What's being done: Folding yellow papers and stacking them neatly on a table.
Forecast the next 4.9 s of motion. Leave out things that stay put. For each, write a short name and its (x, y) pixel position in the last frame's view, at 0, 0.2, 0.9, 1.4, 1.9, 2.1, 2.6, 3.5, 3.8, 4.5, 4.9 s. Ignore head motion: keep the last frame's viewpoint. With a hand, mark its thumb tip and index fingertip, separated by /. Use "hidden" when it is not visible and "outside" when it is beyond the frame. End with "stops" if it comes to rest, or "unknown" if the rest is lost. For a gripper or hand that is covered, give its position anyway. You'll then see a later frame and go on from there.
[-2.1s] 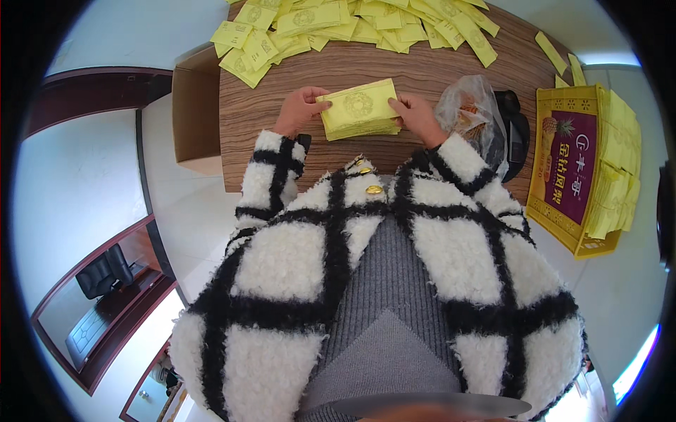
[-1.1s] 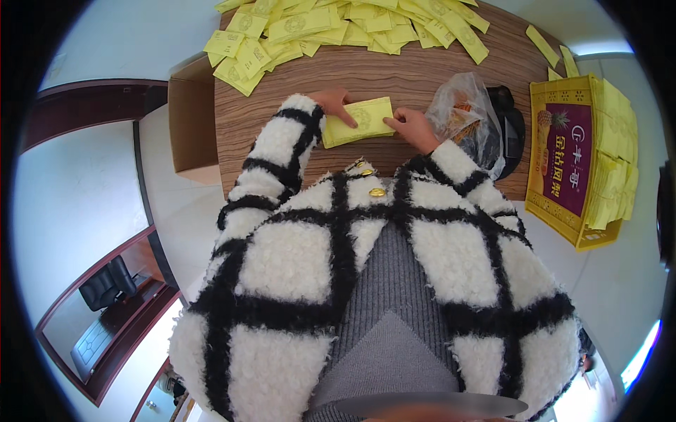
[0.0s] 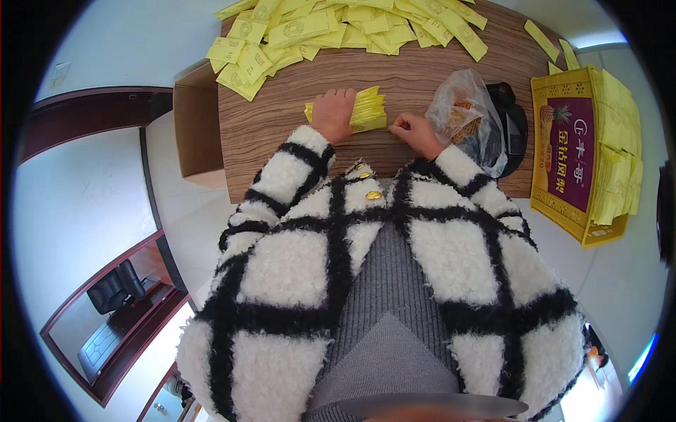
stack of folded yellow papers: (349, 112) (349, 110) (348, 106) (369, 101) (386, 109) (380, 113) (394, 122) (378, 114) (377, 117) (383, 99) (406, 92)
left hand: (351, 125)/(351, 99) (354, 122)/(349, 99) (350, 120)/(349, 98) (355, 108)/(345, 91) (332, 109)/(354, 101) (330, 108)/(354, 101) (326, 115)/(356, 105) (333, 116)/(359, 108) (332, 120)/(359, 109) (350, 107)/(364, 105) (353, 104)/(362, 103)
right hand: (389, 129)/(396, 129) (393, 134)/(398, 134) (398, 132)/(400, 136) (396, 133)/(399, 135) (390, 98)/(386, 101) (376, 105)/(378, 104) (371, 112)/(374, 103) (365, 118)/(375, 105) (361, 122)/(377, 103) (377, 103)/(384, 99) (432, 48)/(444, 43)

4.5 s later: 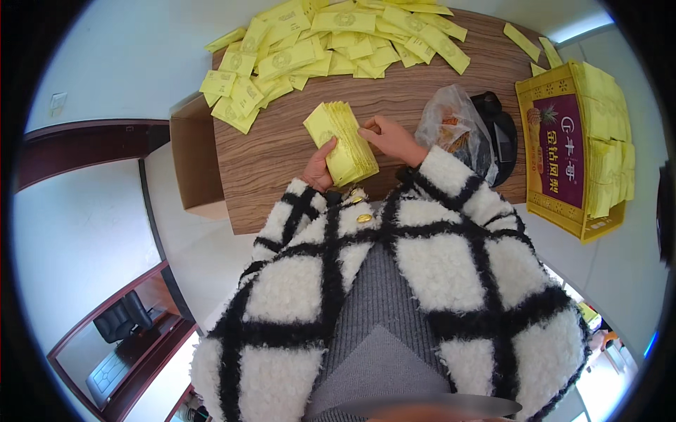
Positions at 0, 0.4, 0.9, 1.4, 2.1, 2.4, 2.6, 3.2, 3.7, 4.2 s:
stack of folded yellow papers: (341, 142) (342, 143) (344, 148) (336, 143) (327, 152) (331, 148) (339, 144) (350, 144) (338, 131) (346, 136)
folded yellow paper: (446, 49) (446, 49) (454, 49) (392, 106) (374, 126) (368, 137) (367, 145) hidden hidden hidden
left hand: (335, 139)/(348, 135) (337, 136)/(347, 133) (339, 141)/(349, 139) (332, 137)/(341, 134) (323, 147)/(332, 143) (325, 146)/(336, 140) (332, 143)/(343, 137) (348, 147)/(355, 138) (347, 139)/(319, 108) (346, 148)/(338, 126)
right hand: (358, 133)/(366, 128) (408, 72)/(420, 65) (449, 68)/(454, 64) (396, 120)/(402, 116) (379, 128)/(373, 112) (361, 130)/(363, 127) (356, 130)/(355, 131) (368, 131)/(365, 133) (439, 151)/(439, 154) (459, 143)/(464, 140)

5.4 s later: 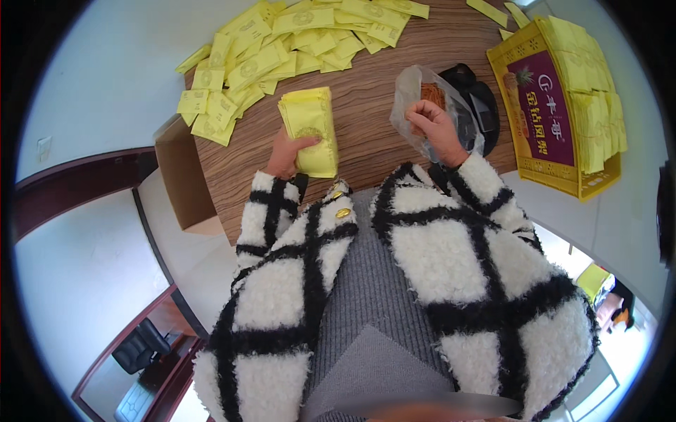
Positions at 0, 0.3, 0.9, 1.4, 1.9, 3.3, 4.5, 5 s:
stack of folded yellow papers: (311, 132) (318, 127) (318, 129) (321, 129) (324, 132) (320, 120) (312, 121) (313, 132)
thin rubber band: (408, 115) (360, 117) (355, 121) (355, 118) (363, 123) hidden hidden (303, 124)
left hand: (316, 136)/(311, 120) (301, 135)/(322, 118) (294, 139)/(316, 119) (309, 138)/(326, 122) (306, 142)/(329, 123) (340, 129)/(315, 103) (320, 129)/(316, 128) (295, 115)/(296, 127)
right hand: (410, 113)/(410, 114) (361, 116)/(362, 117) (356, 121)/(356, 121) (355, 118)/(353, 118) (370, 108)/(370, 121) (329, 126)/(304, 88) (323, 127)/(312, 105) (322, 132)/(310, 109)

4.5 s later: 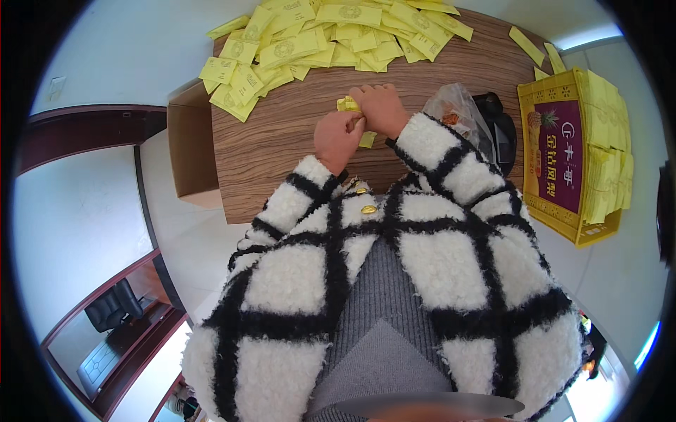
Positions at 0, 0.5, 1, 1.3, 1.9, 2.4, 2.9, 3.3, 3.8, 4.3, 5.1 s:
stack of folded yellow papers: (354, 114) (352, 124) (348, 125) (351, 125) (339, 97) (346, 97) (347, 108) (355, 116) (356, 114) (351, 115) (348, 119)
thin rubber band: hidden (346, 115) (345, 121) (347, 122) (341, 99) (346, 97) (355, 110) (361, 116) (355, 113) (356, 113) (354, 118)
left hand: (362, 124)/(358, 121) (340, 104)/(338, 116) (334, 111)/(331, 120) (334, 112)/(331, 120) (357, 117)/(362, 121) (328, 116)/(325, 120) (333, 132)/(327, 128) (348, 132)/(358, 85) (343, 127)/(338, 105) (346, 134)/(335, 106) (348, 133)/(334, 114)
right hand: (361, 122)/(356, 98) (360, 127)/(354, 102) (361, 129)/(354, 104) (363, 127)/(359, 103) (350, 95)/(364, 79) (354, 96)/(357, 87) (359, 122)/(371, 101) (369, 129)/(373, 106) (367, 123)/(369, 95) (361, 112)/(366, 100) (360, 118)/(359, 114)

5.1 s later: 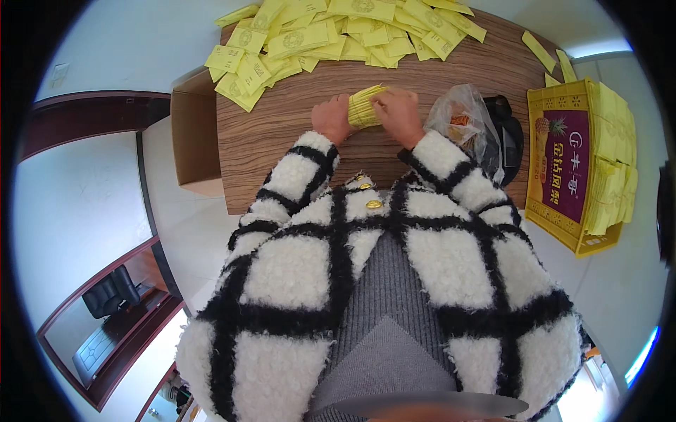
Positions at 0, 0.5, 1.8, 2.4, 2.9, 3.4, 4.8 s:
stack of folded yellow papers: (362, 109) (372, 120) (366, 118) (363, 122) (365, 125) (364, 121) (357, 117)
thin rubber band: (368, 108) (371, 120) (368, 122) (360, 124) (364, 123) (364, 122) (356, 122)
left hand: (361, 123)/(348, 102) (363, 134)/(357, 114) (376, 141)/(360, 112) (359, 146)/(349, 110) (362, 133)/(368, 128) (372, 144)/(345, 104) (363, 141)/(341, 112)
right hand: (374, 108)/(374, 104) (401, 95)/(399, 90) (371, 114)/(389, 91) (372, 110)/(389, 96) (406, 92)/(400, 95) (380, 124)/(382, 125) (380, 102)/(378, 96)

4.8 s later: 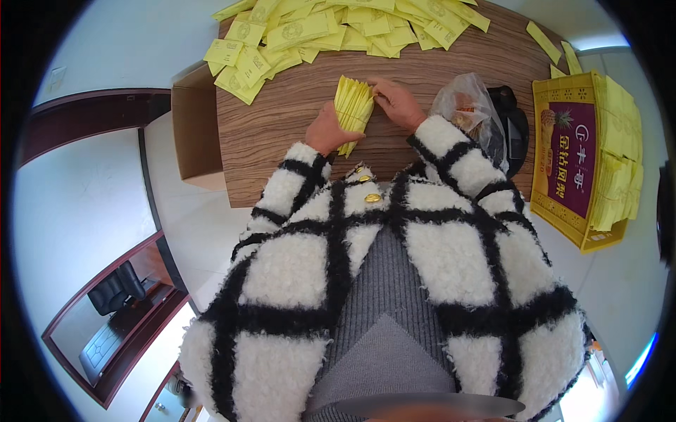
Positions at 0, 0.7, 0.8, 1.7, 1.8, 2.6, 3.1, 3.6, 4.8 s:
stack of folded yellow papers: (354, 111) (345, 108) (356, 108) (354, 125) (355, 125) (364, 120) (374, 112) (381, 85) (508, 34)
left hand: (360, 135)/(338, 106) (351, 132)/(335, 103) (358, 131)/(341, 105) (353, 148)/(341, 99) (356, 148)/(344, 103) (362, 140)/(351, 100) (312, 108)/(286, 107) (314, 105)/(286, 101) (310, 96)/(283, 89)
right hand: (377, 96)/(375, 89) (368, 90)/(368, 87) (380, 93)/(381, 92) (359, 111)/(368, 88) (356, 117)/(360, 94) (366, 111)/(371, 100) (383, 134)/(360, 97) (385, 106)/(370, 60) (500, 37)/(523, 35)

